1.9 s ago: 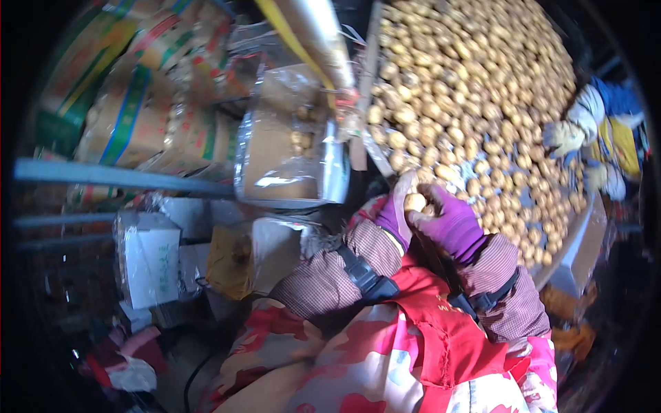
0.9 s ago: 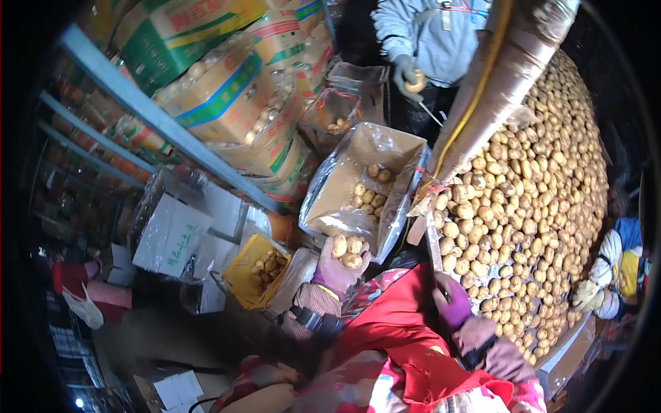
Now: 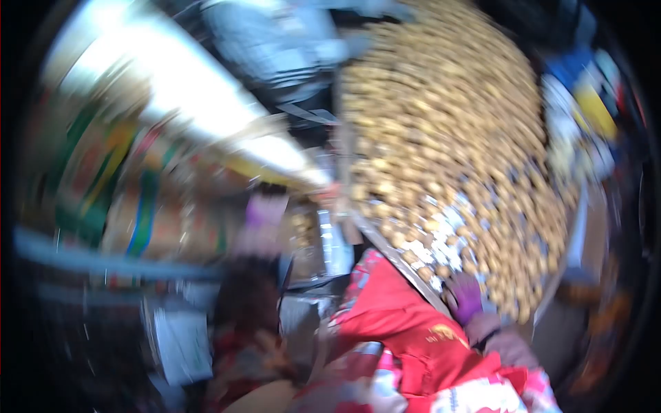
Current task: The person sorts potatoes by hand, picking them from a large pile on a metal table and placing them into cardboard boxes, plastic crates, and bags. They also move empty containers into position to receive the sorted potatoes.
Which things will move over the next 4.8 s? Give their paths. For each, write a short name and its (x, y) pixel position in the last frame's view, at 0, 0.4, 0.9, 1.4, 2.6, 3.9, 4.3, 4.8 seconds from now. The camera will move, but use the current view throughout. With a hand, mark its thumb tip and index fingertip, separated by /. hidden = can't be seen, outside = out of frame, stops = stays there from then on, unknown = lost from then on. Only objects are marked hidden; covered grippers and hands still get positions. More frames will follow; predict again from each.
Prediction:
left hand: (255, 179)/(264, 177) (421, 250)/(424, 256) (425, 241)/(422, 251) (415, 240)/(419, 254) (421, 239)/(426, 252) (332, 226)/(340, 225) (445, 256)/(445, 262) (435, 252)/(432, 261)
right hand: (447, 294)/(448, 283) (470, 301)/(478, 287) (523, 247)/(533, 238) (522, 277)/(524, 274) (483, 281)/(481, 267) (454, 296)/(462, 276) (513, 312)/(521, 305) (489, 269)/(500, 257)

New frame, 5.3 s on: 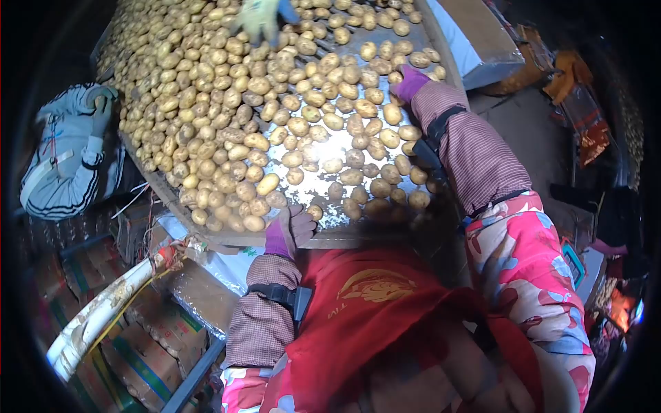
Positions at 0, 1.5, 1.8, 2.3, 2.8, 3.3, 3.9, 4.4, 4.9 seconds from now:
oval yellow potato: hidden hidden hidden (315, 228) (327, 234) (317, 232) (303, 237) (273, 268) (251, 291)
left hand: (285, 203)/(299, 208) (196, 302)/(205, 291) (248, 256)/(268, 246) (337, 237)/(328, 202) (346, 244)/(341, 226) (299, 225)/(330, 236) (286, 230)/(317, 248) (202, 300)/(213, 294) (242, 284)/(246, 273)
right hand: (392, 89)/(398, 69) (347, 168)/(346, 162) (350, 99)/(352, 78) (309, 244)/(309, 221) (319, 218)/(321, 211) (317, 249)/(319, 217) (296, 222)/(306, 213) (312, 139)/(297, 119) (320, 241)/(299, 232)

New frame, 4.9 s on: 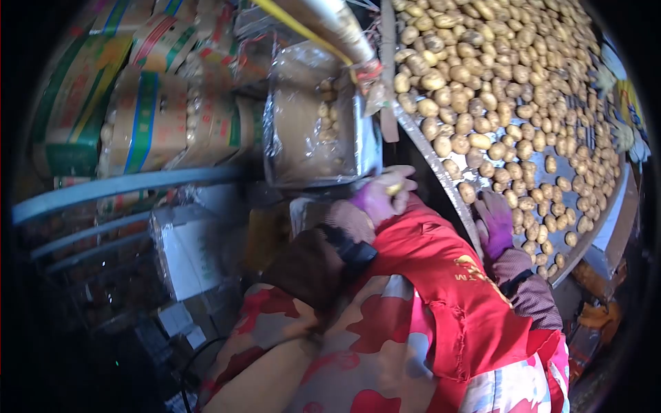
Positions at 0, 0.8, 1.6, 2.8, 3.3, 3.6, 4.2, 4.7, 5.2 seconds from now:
handful of four potatoes: hidden hidden hidden (507, 206) (534, 206) (491, 212) (468, 202) (350, 186) (249, 148)
left hand: (398, 175)/(407, 171) (353, 177)/(364, 180) (486, 181)/(478, 188) (507, 173)/(526, 196) (546, 189)/(544, 207) (504, 213)/(511, 218) (457, 170)/(489, 182) (323, 171)/(352, 153) (231, 151)/(242, 132)
right hand: (478, 222)/(478, 200) (530, 261)/(540, 246) (573, 207)/(577, 185) (576, 162)/(584, 144) (571, 182)/(580, 175) (519, 216)/(532, 185) (517, 142)/(512, 129) (484, 215)/(480, 190) (467, 200)/(467, 181)

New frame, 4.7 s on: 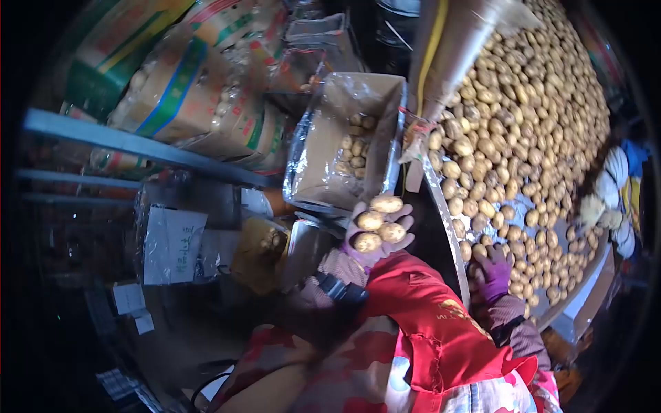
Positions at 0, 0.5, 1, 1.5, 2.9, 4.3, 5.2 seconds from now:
handful of four potatoes: (379, 223) (288, 157) hidden hidden hidden hidden hidden
pair of small potatoes: hidden hidden hidden hidden (486, 288) (454, 255) hidden
left hand: (358, 203)/(389, 194) (268, 153)/(285, 139) (404, 183)/(421, 200) (482, 232)/(473, 241) (494, 293)/(492, 296) (462, 240)/(467, 251) (414, 196)/(417, 206)
right hand: (479, 272)/(481, 250) (468, 257)/(472, 240) (476, 272)/(488, 256) (492, 323)/(506, 315) (505, 299)/(510, 290) (518, 262)/(526, 252) (481, 251)/(487, 237)

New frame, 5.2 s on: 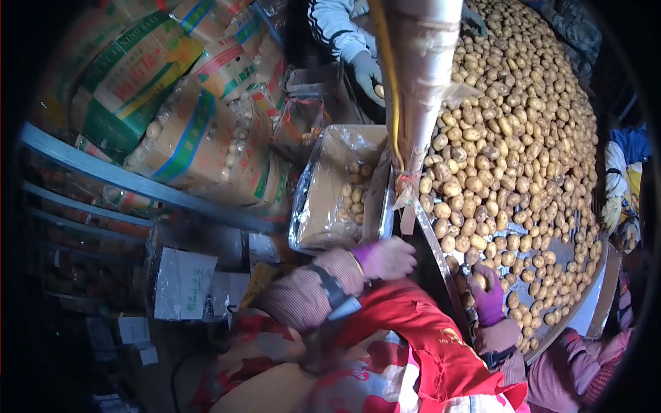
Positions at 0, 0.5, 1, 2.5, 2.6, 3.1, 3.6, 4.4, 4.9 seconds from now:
pair of yellow potatoes: hidden hidden hidden (514, 270) (515, 274) (423, 265) hidden hidden hidden
yellow potato: hidden hidden hidden hidden hidden hidden hidden (482, 277) (347, 210)
left hand: (404, 239)/(408, 248) (314, 238)/(324, 240) (401, 259)/(406, 266) (472, 280)/(471, 280) (468, 288)/(471, 288) (426, 247)/(442, 257) (350, 215)/(365, 217) (487, 267)/(490, 273) (325, 201)/(338, 208)
right hand: (471, 284)/(476, 270) (472, 313)/(481, 298) (545, 299)/(553, 299) (509, 278)/(519, 268) (508, 279)/(522, 272) (557, 288)/(567, 283) (559, 285)/(560, 281) (505, 293)/(509, 286) (502, 290)/(515, 283)

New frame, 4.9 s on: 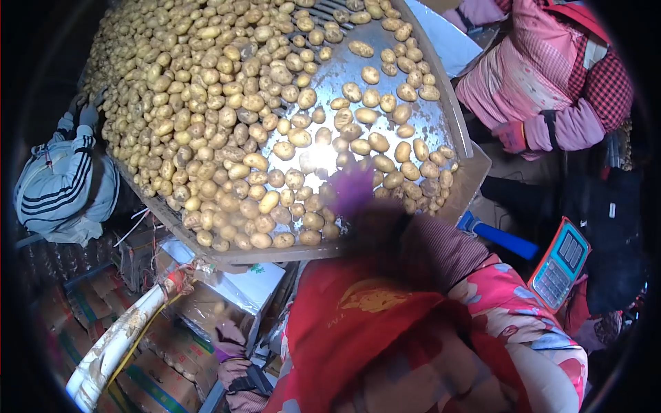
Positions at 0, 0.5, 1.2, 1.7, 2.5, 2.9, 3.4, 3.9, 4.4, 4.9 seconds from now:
handful of large potatoes: hidden hidden (314, 173) (309, 202) (322, 211) (308, 225) (253, 292) hidden hidden hidden
left hand: (207, 327)/(215, 318) (276, 230)/(286, 221) (325, 176)/(332, 168) (295, 180)/(316, 178) (311, 179)/(333, 170) (299, 212)/(317, 201) (228, 291)/(242, 272) (163, 318)/(167, 307) (282, 247)/(300, 242) (296, 223)/(310, 223)
right hand: (330, 193)/(328, 171) (362, 105)/(359, 98) (336, 137)/(326, 138) (383, 39)/(382, 17) (349, 110)/(353, 98) (305, 239)/(291, 215) (315, 229)/(297, 205) (327, 244)/(317, 225) (371, 240)/(365, 220) (422, 209)/(422, 193)

